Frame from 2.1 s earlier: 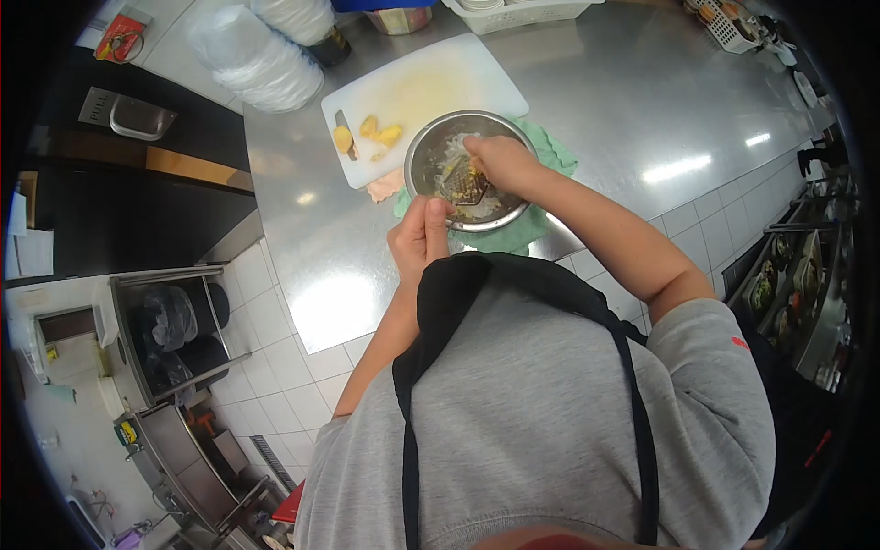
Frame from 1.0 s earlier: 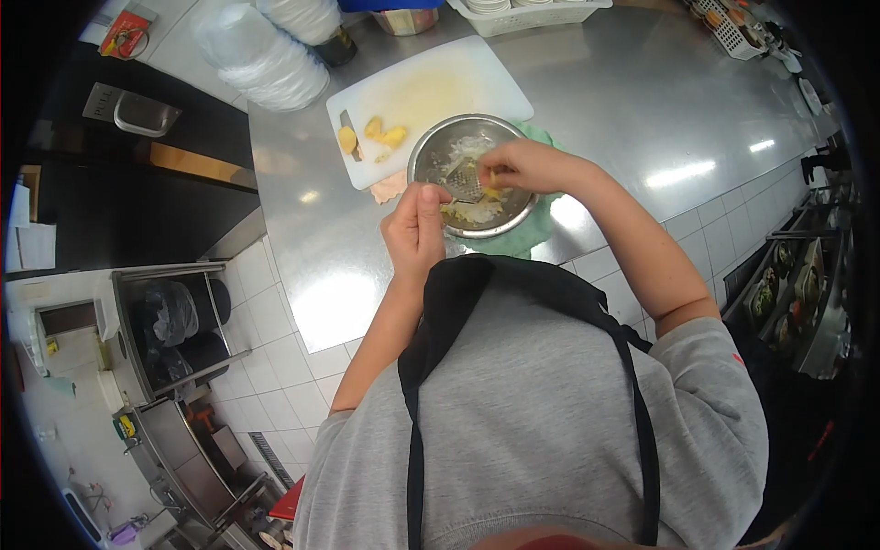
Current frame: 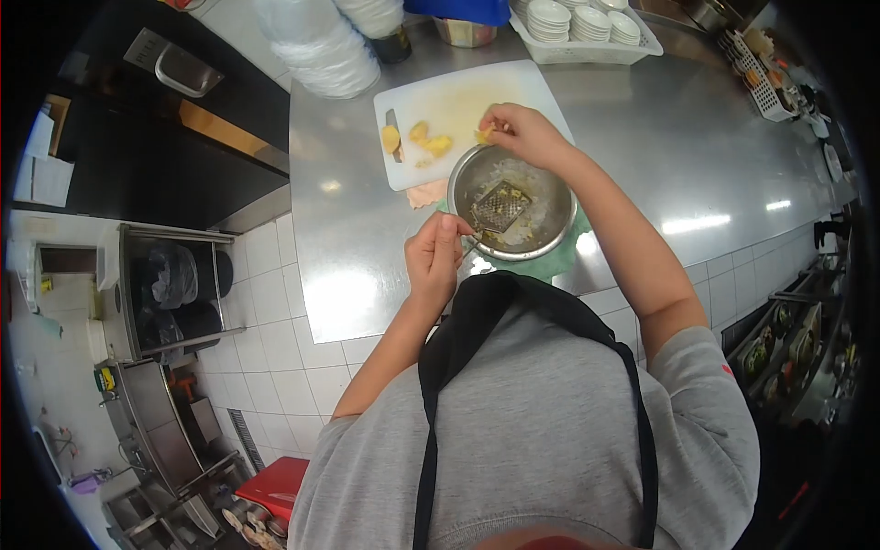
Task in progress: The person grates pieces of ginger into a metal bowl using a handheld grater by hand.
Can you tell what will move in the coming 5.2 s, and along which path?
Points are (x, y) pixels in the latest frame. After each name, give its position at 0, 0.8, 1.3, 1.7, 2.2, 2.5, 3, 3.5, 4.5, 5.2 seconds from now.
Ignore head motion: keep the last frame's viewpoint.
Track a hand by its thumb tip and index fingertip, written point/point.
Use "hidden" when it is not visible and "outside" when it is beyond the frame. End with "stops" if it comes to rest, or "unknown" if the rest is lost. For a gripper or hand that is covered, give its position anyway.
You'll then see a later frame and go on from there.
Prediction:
metal handheld grater: (500, 206) (490, 204) (496, 206) (512, 213) (508, 228) (504, 226) (511, 214) (503, 223) (504, 214) hidden
small peeled ginger piece: (484, 135) (464, 136) (451, 137) stops
peeled ginger chunk: (418, 132) (421, 131) (503, 192) (516, 200) (502, 210) hidden hidden hidden hidden (515, 188)
left hand: (445, 217)/(467, 234) (451, 214)/(469, 235) (452, 210)/(476, 227) (445, 242)/(484, 233) (454, 257)/(494, 238) (464, 250)/(501, 241) (472, 250)/(504, 246) (463, 246)/(498, 245) (452, 226)/(488, 229) unknown
right hand: (491, 140)/(487, 131) (427, 134)/(418, 123) (508, 204)/(509, 195) (511, 195)/(515, 189) (501, 212)/(504, 202) (499, 206)/(506, 200) (504, 181)/(510, 177) (492, 202)/(497, 193) (509, 202)/(516, 196) (511, 197)/(517, 183)

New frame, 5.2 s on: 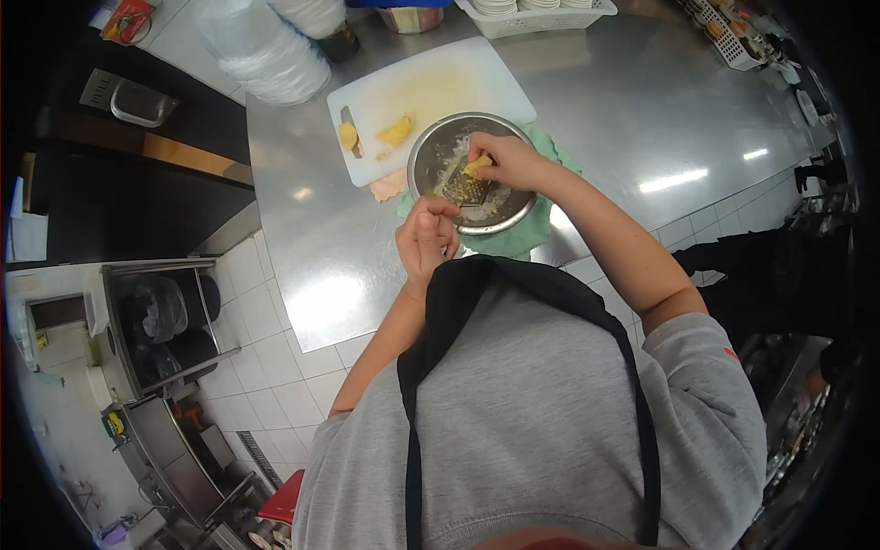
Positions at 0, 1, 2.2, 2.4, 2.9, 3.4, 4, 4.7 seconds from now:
metal handheld grater: hidden (467, 186) (465, 196) (472, 189) (456, 197) (451, 194) (463, 191) (459, 202)
right hand: (475, 175)/(479, 160) (486, 176)/(482, 163) (455, 185)/(456, 177) (467, 168)/(469, 161) (457, 184)/(459, 178) (457, 185)/(459, 179) (454, 167)/(459, 161) (460, 192)/(466, 185)

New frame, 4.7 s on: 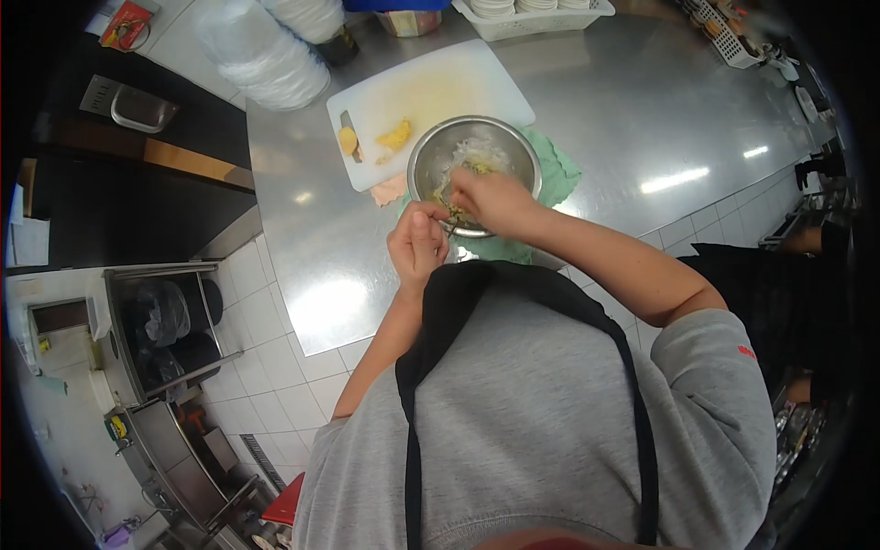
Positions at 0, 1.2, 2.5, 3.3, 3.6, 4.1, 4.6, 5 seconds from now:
metal handheld grater: (458, 206) (458, 196) (464, 196) (457, 198) (460, 190) stops
peeled ginger chunk: hidden hidden hidden (452, 180) (468, 176) (465, 169) (476, 148) (476, 165)
right hand: (459, 195)/(466, 189) (457, 169)/(464, 163) (470, 168)/(478, 163) (455, 177)/(467, 174) (461, 169)/(470, 176) (468, 174)/(458, 165) (473, 158)/(474, 150) (477, 167)/(474, 161)

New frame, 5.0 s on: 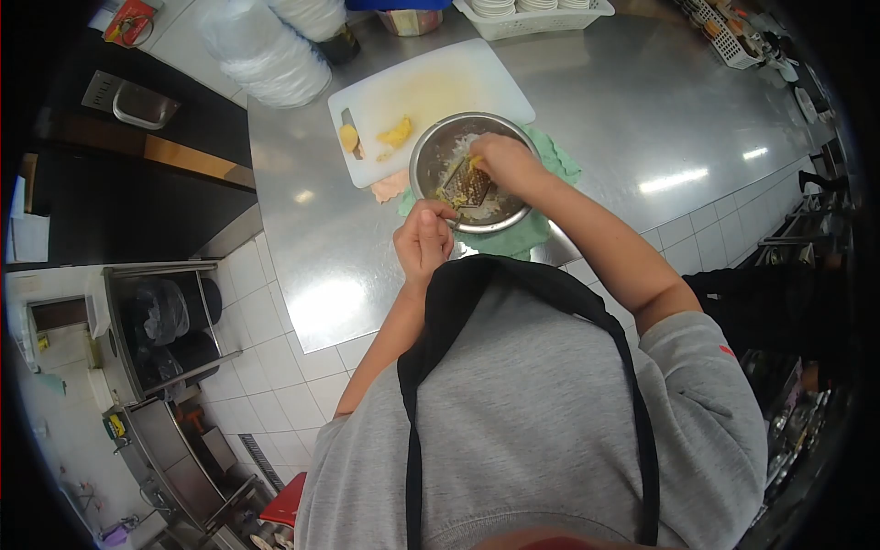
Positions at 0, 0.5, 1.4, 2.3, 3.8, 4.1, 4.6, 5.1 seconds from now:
right hand: (477, 164)/(474, 158) (466, 175)/(472, 166) (457, 177)/(466, 170) (461, 174)/(467, 167) (471, 163)/(470, 164) (472, 163)/(473, 166) (472, 165)/(468, 162) (472, 177)/(474, 162)

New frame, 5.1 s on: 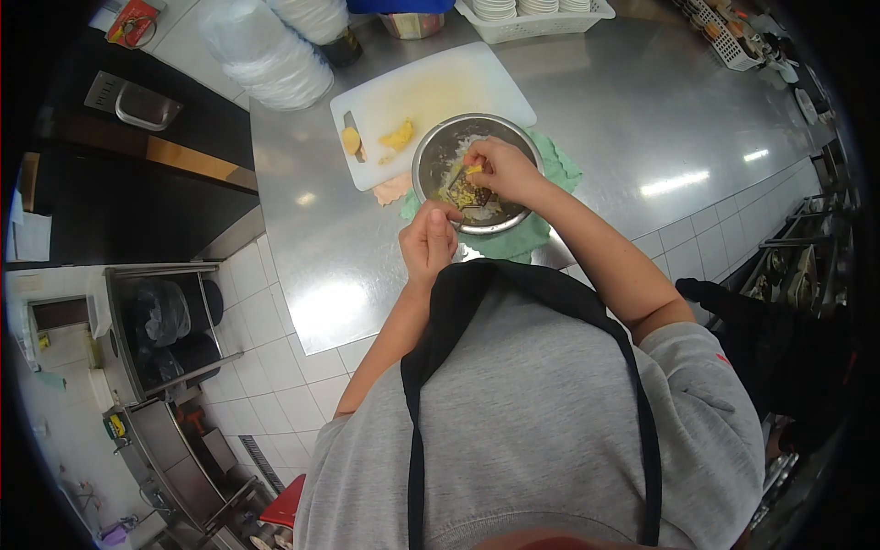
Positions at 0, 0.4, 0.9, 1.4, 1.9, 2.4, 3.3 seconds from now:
peeled ginger chunk: (473, 168) (473, 164) (481, 181) (488, 177) (477, 166) (478, 164) (481, 160)
right hand: (473, 180)/(475, 165) (479, 176)/(475, 168) (483, 189)/(489, 178) (479, 193)/(486, 179) (469, 175)/(478, 170) (474, 172)/(478, 170) (486, 168)/(484, 155)

